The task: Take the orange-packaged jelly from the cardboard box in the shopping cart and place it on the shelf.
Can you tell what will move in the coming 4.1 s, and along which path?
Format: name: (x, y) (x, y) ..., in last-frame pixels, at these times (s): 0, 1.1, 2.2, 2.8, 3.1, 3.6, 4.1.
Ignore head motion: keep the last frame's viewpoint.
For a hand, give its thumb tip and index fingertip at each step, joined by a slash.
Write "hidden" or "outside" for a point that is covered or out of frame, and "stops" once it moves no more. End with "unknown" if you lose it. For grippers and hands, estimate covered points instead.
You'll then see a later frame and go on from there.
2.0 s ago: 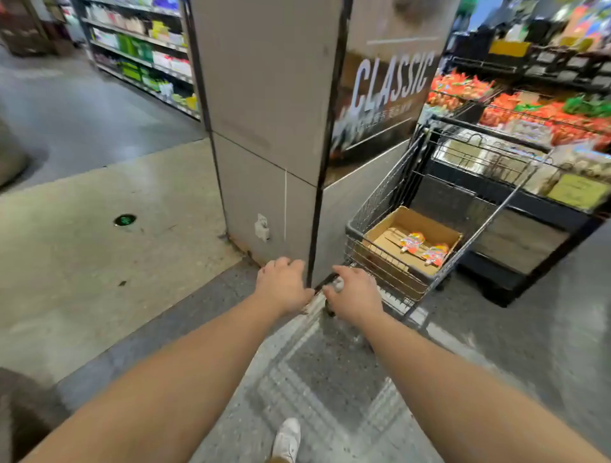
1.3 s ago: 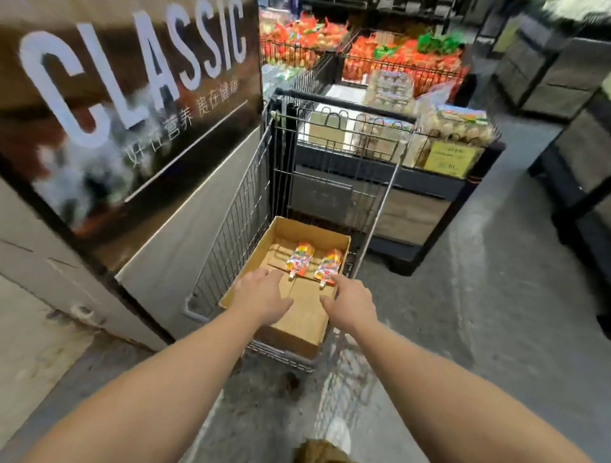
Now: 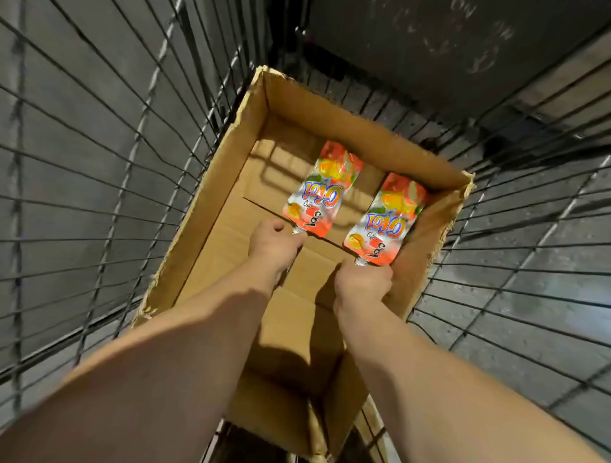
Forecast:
orange jelly pouch: (324, 189) (324, 208) outside hidden hidden hidden hidden
orange jelly pouch: (386, 220) (378, 227) hidden hidden hidden hidden outside
left hand: (307, 234)/(283, 225) (323, 242)/(315, 246) unknown
right hand: (342, 256)/(366, 259) (360, 263)/(365, 268) unknown

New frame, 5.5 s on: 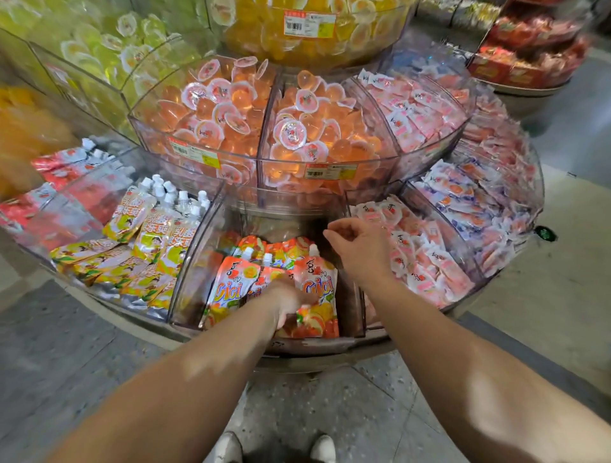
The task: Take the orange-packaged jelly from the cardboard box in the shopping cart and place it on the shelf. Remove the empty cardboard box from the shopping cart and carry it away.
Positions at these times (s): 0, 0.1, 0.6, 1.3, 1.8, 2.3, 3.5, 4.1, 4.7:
left hand: (321, 292)/(289, 277) (322, 294)/(292, 282) (325, 302)/(292, 276) (312, 309)/(293, 272) (272, 302)/(270, 256) (276, 306)/(273, 261) outside unknown
right hand: (326, 229)/(326, 227) (331, 230)/(331, 228) (330, 248)/(335, 226) (334, 244)/(334, 226) (298, 280)/(296, 260) (288, 283)/(309, 258) outside unknown

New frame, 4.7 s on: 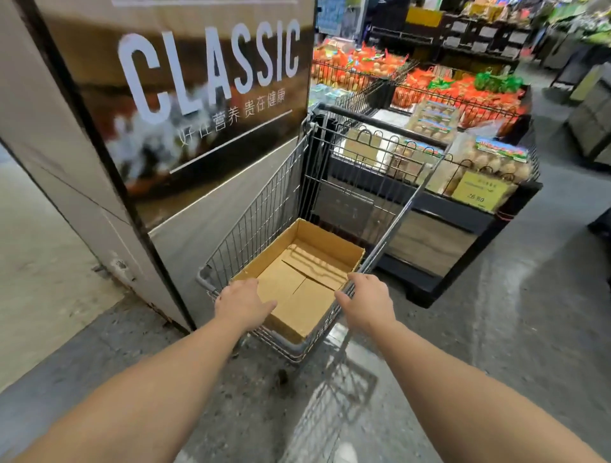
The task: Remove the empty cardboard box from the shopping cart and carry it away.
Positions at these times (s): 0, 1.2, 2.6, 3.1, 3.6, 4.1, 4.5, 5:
shallow cardboard box: (298, 281) (297, 289) (214, 333) hidden hidden hidden hidden hidden
left hand: (280, 301)/(257, 282) (293, 297)/(262, 307) outside unknown
right hand: (337, 290)/(350, 274) (332, 237)/(329, 226) (327, 239)/(318, 195) unknown

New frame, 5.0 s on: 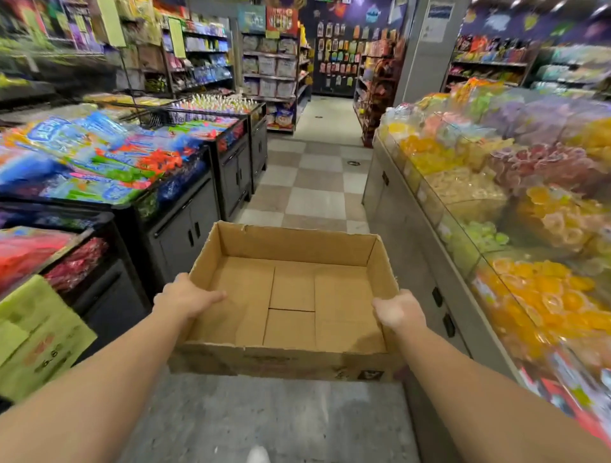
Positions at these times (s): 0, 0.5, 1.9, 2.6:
shallow cardboard box: (290, 304) (302, 200) (318, 139) (336, 142)
left hand: (228, 288)/(191, 280) (267, 188)/(244, 185) (306, 129)/(296, 133) (329, 136)/(326, 138)
right hand: (376, 299)/(394, 295) (350, 202)/(365, 204) (341, 140)/(348, 145) (345, 145)/(351, 150)

